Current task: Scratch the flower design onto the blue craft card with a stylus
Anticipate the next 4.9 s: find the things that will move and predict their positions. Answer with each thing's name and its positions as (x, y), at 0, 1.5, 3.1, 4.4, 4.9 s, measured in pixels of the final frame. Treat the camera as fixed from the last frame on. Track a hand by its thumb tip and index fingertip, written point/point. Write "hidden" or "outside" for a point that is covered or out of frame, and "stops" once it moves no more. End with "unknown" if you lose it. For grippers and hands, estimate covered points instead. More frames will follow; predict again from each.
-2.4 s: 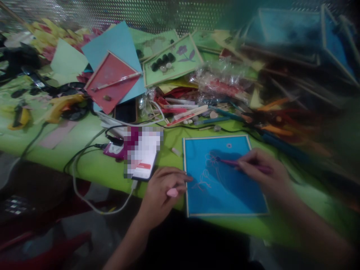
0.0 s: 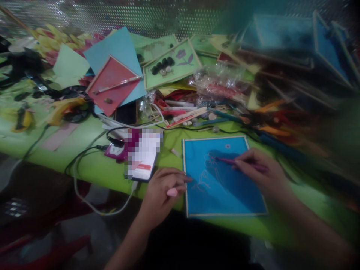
blue framed craft card: (222, 176) (222, 176) (232, 180) (234, 182) (235, 185)
purple stylus pen: (242, 164) (251, 157) (279, 162) (268, 184) (254, 185)
light pink pen: (172, 192) (203, 118) hidden hidden hidden
left hand: (182, 184)/(183, 193) (205, 121)/(200, 112) (197, 130)/(191, 121) (204, 150)/(211, 155) (206, 154)/(214, 159)
right hand: (235, 161)/(238, 165) (255, 153)/(251, 153) (285, 161)/(268, 151) (262, 191)/(260, 177) (253, 194)/(249, 182)

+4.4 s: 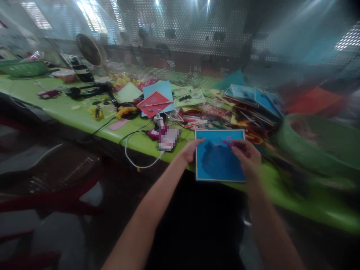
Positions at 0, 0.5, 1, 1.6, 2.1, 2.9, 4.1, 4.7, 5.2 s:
purple stylus pen: (234, 145) (229, 148) (228, 149) (228, 148) (228, 148) (231, 149) (230, 149) stops
right hand: (231, 147)/(231, 144) (228, 151)/(227, 149) stops

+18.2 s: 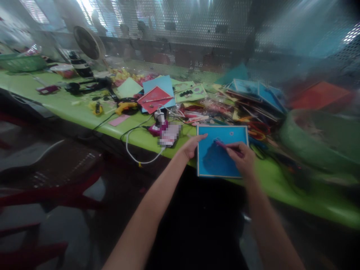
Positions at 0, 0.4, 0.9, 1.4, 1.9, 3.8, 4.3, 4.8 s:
purple stylus pen: (227, 146) (228, 146) (228, 145) (227, 145) (240, 141) (223, 138) stops
left hand: (208, 135)/(213, 139) (207, 134)/(213, 137) (208, 135)/(212, 137) (208, 135)/(213, 138) (208, 135)/(210, 138) (200, 154)/(203, 149) stops
right hand: (227, 148)/(226, 147) (228, 149)/(227, 149) (228, 148)/(227, 148) (227, 148)/(226, 148) (244, 145)/(243, 142) (217, 137)/(221, 141) stops

